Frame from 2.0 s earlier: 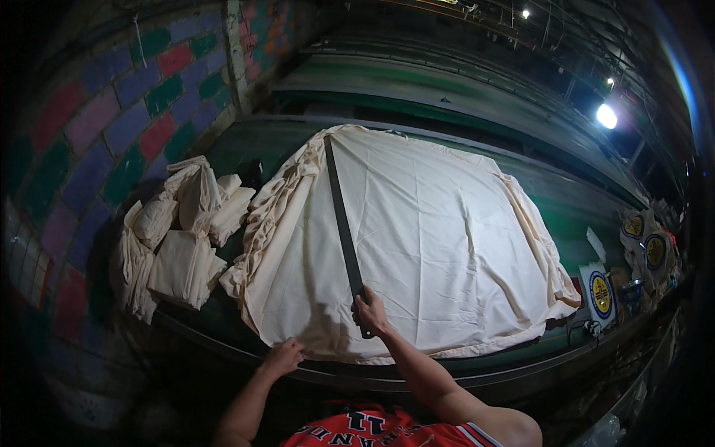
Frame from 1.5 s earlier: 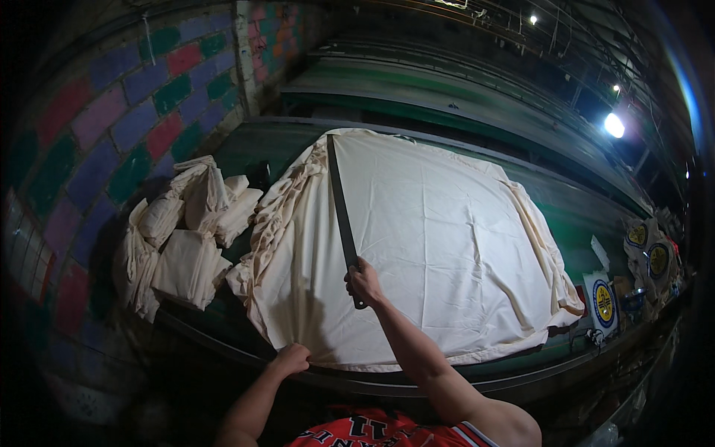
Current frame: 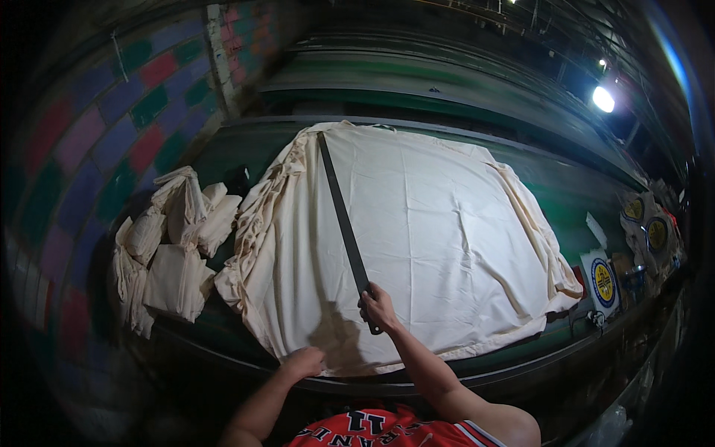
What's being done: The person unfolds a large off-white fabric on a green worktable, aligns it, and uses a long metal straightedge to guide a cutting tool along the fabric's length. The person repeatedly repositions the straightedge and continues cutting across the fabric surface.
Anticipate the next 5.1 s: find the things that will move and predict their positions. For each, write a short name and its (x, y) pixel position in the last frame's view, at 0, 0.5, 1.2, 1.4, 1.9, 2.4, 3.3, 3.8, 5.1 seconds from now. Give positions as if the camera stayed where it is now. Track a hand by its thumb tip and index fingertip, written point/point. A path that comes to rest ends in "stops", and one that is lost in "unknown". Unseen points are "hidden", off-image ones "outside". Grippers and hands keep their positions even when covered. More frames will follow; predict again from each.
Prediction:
long metal straightedge: (346, 229) (423, 241) (450, 216) (446, 216) (425, 219) (422, 211) (515, 258) (519, 254) (505, 235)
large off-white fabric sheet: (393, 246) (410, 252) (418, 249) (415, 248) (407, 248) (403, 248) (437, 257) (443, 256) (428, 253)
left hand: (321, 367)/(320, 361) (396, 369)/(403, 357) (398, 366)/(397, 361) (397, 369)/(397, 363) (395, 377)/(396, 372) (399, 386)/(406, 381) (484, 370)/(487, 350) (480, 362)/(479, 355) (496, 370)/(496, 365)
right hand: (364, 292)/(362, 294) (430, 303)/(424, 300) (449, 259)/(446, 260) (445, 263)/(442, 264) (428, 270)/(423, 269) (425, 258)/(422, 259) (508, 316)/(504, 312) (511, 307)/(507, 305) (505, 296)/(506, 294)

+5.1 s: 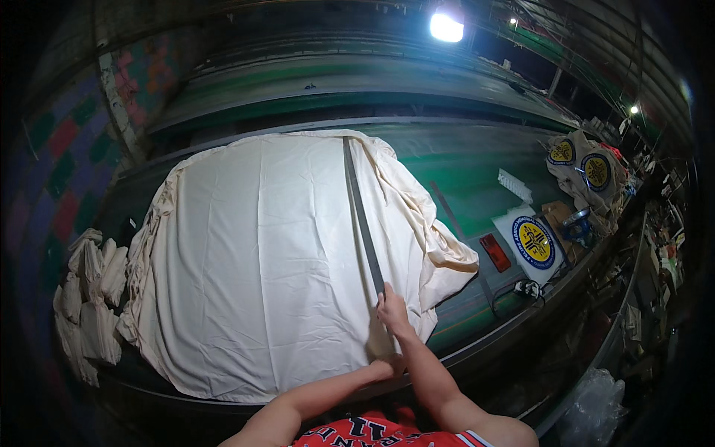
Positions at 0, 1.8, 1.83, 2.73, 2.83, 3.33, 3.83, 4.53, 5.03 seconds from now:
long metal straightedge: (363, 226) (393, 228) (393, 228) (400, 223) (402, 228) (403, 229) (403, 224) (389, 208) (391, 211)
large off-white fabric sheet: (290, 263) (311, 267) (311, 267) (314, 266) (314, 265) (312, 267) (313, 266) (312, 266) (308, 269)
left hand: (405, 371)/(407, 364) (440, 333)/(438, 323) (440, 334)/(439, 323) (444, 347)/(439, 344) (444, 338)/(440, 334) (441, 328)/(441, 320) (443, 329)/(444, 323) (449, 350)/(449, 349) (449, 352)/(449, 349)
right hand: (381, 293)/(384, 289) (426, 298)/(425, 288) (426, 297)/(426, 288) (420, 272)/(415, 270) (424, 280)/(418, 277) (430, 287)/(424, 280) (428, 279)/(422, 272) (410, 253)/(405, 251) (410, 260)/(406, 261)

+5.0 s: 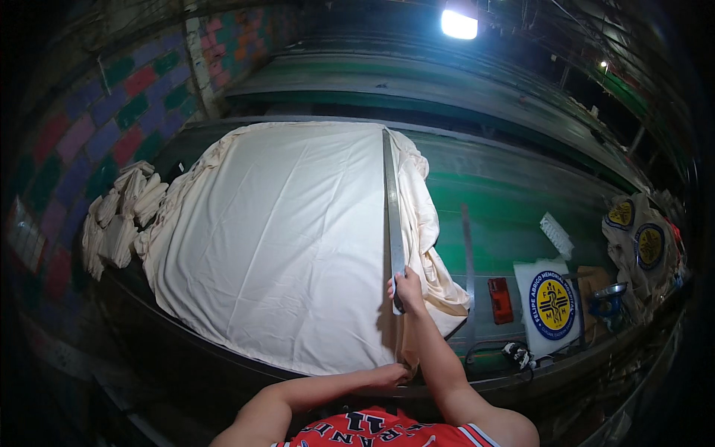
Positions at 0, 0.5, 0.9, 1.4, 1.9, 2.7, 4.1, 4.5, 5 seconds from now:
long metal straightedge: (394, 218) (382, 246) (358, 245) (294, 224) (266, 190) (239, 197) (237, 197) (269, 212) (325, 201)
large off-white fabric sheet: (302, 248) (300, 248) (297, 250) (281, 247) (261, 238) (250, 233) (261, 233) (267, 233) (270, 238)
left hand: (403, 384)/(405, 381) (395, 376)/(402, 369) (358, 368)/(365, 366) (286, 350)/(290, 349) (228, 331)/(232, 329) (225, 336)/(227, 330) stops
right hand: (397, 274)/(394, 273) (383, 317)/(384, 308) (367, 317)/(362, 313) (308, 273)/(304, 274) (271, 226)/(270, 231) (243, 239)/(244, 242) (241, 238)/(240, 242) (267, 267)/(264, 269) (321, 245)/(317, 247)

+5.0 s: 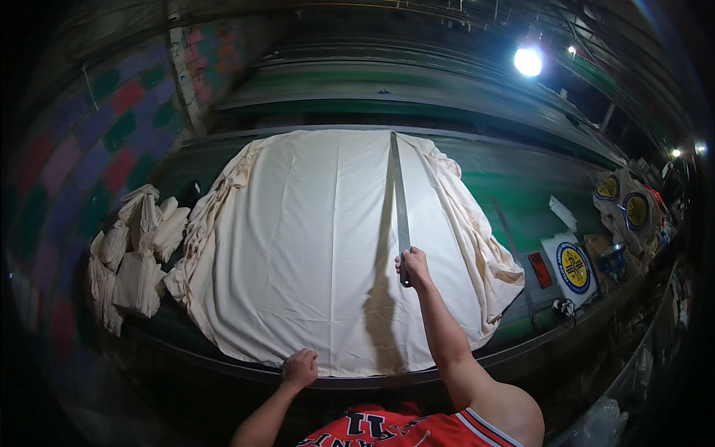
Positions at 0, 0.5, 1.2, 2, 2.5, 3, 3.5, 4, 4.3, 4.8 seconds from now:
long metal straightedge: (401, 208) (414, 216) (424, 221) (439, 255) (431, 254) stops
large off-white fabric sheet: (344, 253) (343, 253) (347, 254) (380, 250) (376, 249) (357, 245) (351, 246) (382, 243) (388, 245) (389, 246)
left hand: (315, 361)/(316, 356) (316, 362)/(317, 357) (315, 361)/(316, 357) (441, 317)/(433, 310) (430, 319)/(426, 309) (443, 305)/(436, 291) (450, 285)/(437, 271) (502, 283)/(504, 279) (504, 291)/(506, 289) (427, 308)/(417, 303)
right hand: (406, 250)/(400, 252) (415, 258)/(410, 261) (422, 262)/(417, 265) (446, 336)/(442, 324) (495, 300)/(507, 297) (467, 317)/(462, 308) (468, 295)/(471, 287) (498, 297)/(500, 292) (508, 306)/(506, 304) (491, 301)/(489, 302)

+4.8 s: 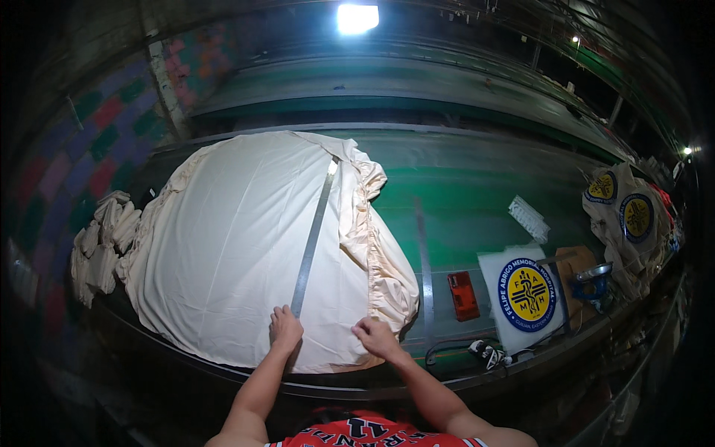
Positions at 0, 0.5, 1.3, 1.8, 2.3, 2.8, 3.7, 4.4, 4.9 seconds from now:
long metal straightedge: (307, 257) (306, 264) (308, 280) (320, 298) (331, 293) (365, 261) (352, 248) (344, 247) (317, 237)
left hand: (298, 319)/(288, 311) (300, 326)/(290, 325) (311, 336)/(308, 340) (323, 364)/(319, 366) (329, 359)/(330, 360) (331, 376)/(340, 362) (336, 374)/(347, 366) (356, 354)/(353, 347) (376, 361)/(384, 350)
right hand: (353, 328)/(358, 328) (297, 341)/(307, 338) (301, 353)/(301, 352) (317, 381)/(318, 384) (326, 377)/(326, 380) (359, 315)/(356, 321) (350, 310)/(350, 315) (351, 332)/(351, 333) (336, 320)/(341, 326)

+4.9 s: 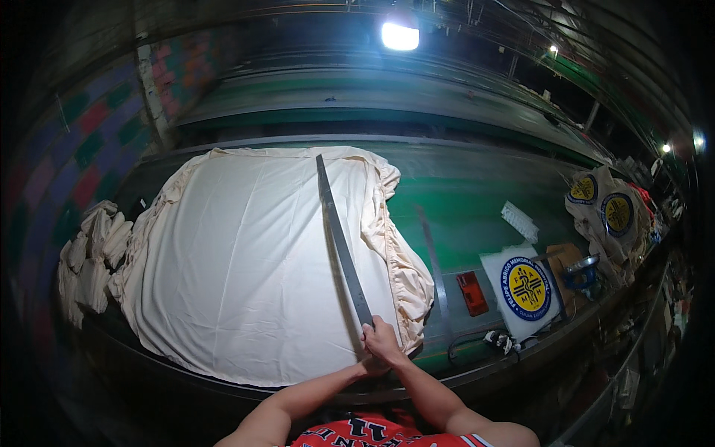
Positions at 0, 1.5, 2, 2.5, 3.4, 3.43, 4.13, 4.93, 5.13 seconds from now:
long metal straightedge: (341, 246) (346, 231) (354, 247) (355, 251) (341, 260) (337, 262) (306, 223) (246, 240) (238, 233)
large off-white fabric sheet: (270, 264) (268, 265) (264, 265) (268, 268) (258, 275) (257, 275) (251, 270) (257, 267) (249, 266)
left hand: (397, 363)/(403, 351) (386, 374)/(391, 366) (374, 374)/(379, 364) (366, 388)/(381, 373) (346, 390)/(352, 376) (341, 391)/(346, 378) (315, 380)/(315, 372) (250, 357)/(248, 352) (228, 353)/(225, 346)
right hand: (365, 325)/(369, 331) (358, 281)/(361, 285) (365, 312)/(366, 316) (366, 314)/(369, 318) (353, 316)/(353, 317) (349, 317)/(349, 320) (316, 268)/(314, 266) (268, 297)/(265, 286) (261, 289)/(258, 276)

